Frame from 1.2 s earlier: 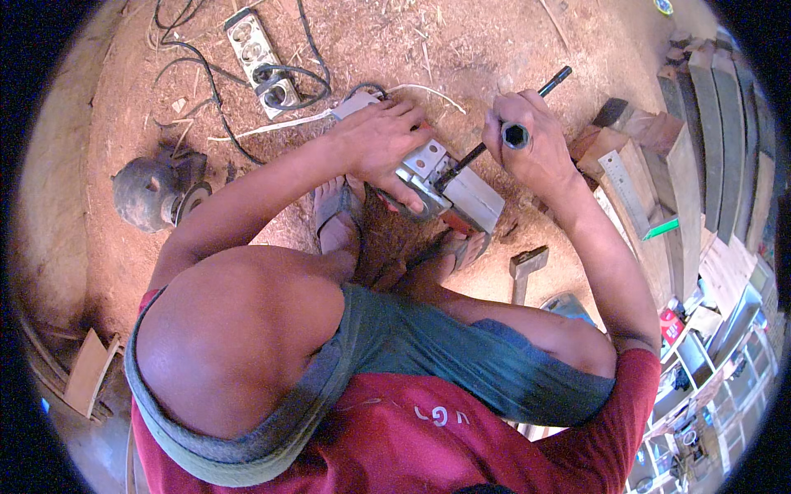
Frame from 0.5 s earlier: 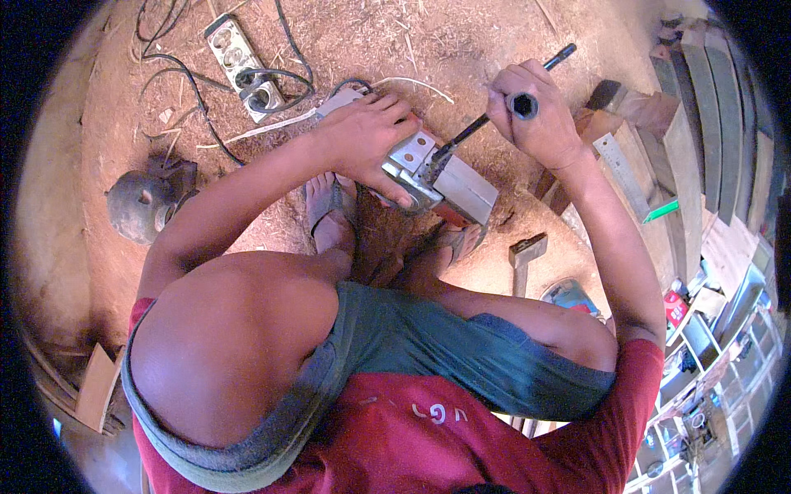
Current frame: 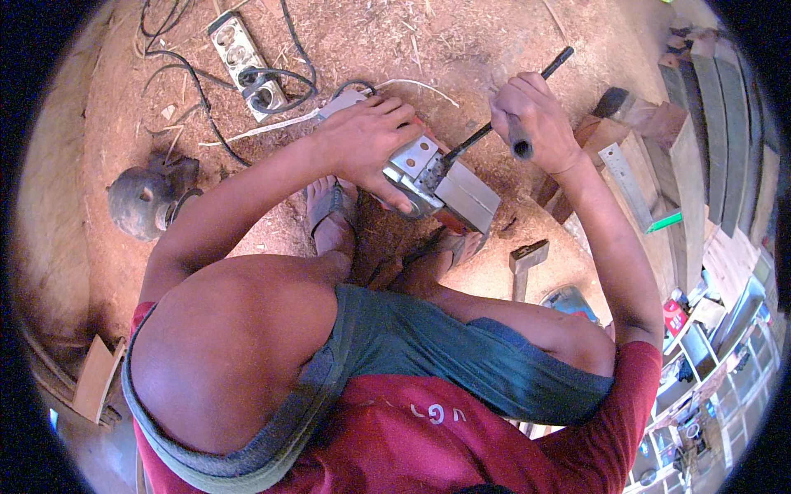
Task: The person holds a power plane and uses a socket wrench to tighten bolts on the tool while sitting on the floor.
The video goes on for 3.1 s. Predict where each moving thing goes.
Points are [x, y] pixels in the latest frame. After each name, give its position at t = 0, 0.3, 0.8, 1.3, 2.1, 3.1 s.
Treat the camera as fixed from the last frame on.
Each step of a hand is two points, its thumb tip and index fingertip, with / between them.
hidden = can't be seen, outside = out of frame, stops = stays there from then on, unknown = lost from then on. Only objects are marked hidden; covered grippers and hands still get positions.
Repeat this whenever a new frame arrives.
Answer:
black T-handle socket wrench: [510, 112] [505, 107] [503, 107] [503, 106] [507, 117] [482, 92]
left hand: [397, 208]/[418, 130] [399, 209]/[418, 130] [401, 207]/[416, 129] [399, 208]/[418, 131] [398, 207]/[415, 129] [389, 202]/[393, 131]
right hand: [494, 108]/[499, 102] [490, 106]/[496, 104] [490, 97]/[498, 99] [488, 104]/[491, 97] [487, 126]/[486, 113] [462, 87]/[462, 68]

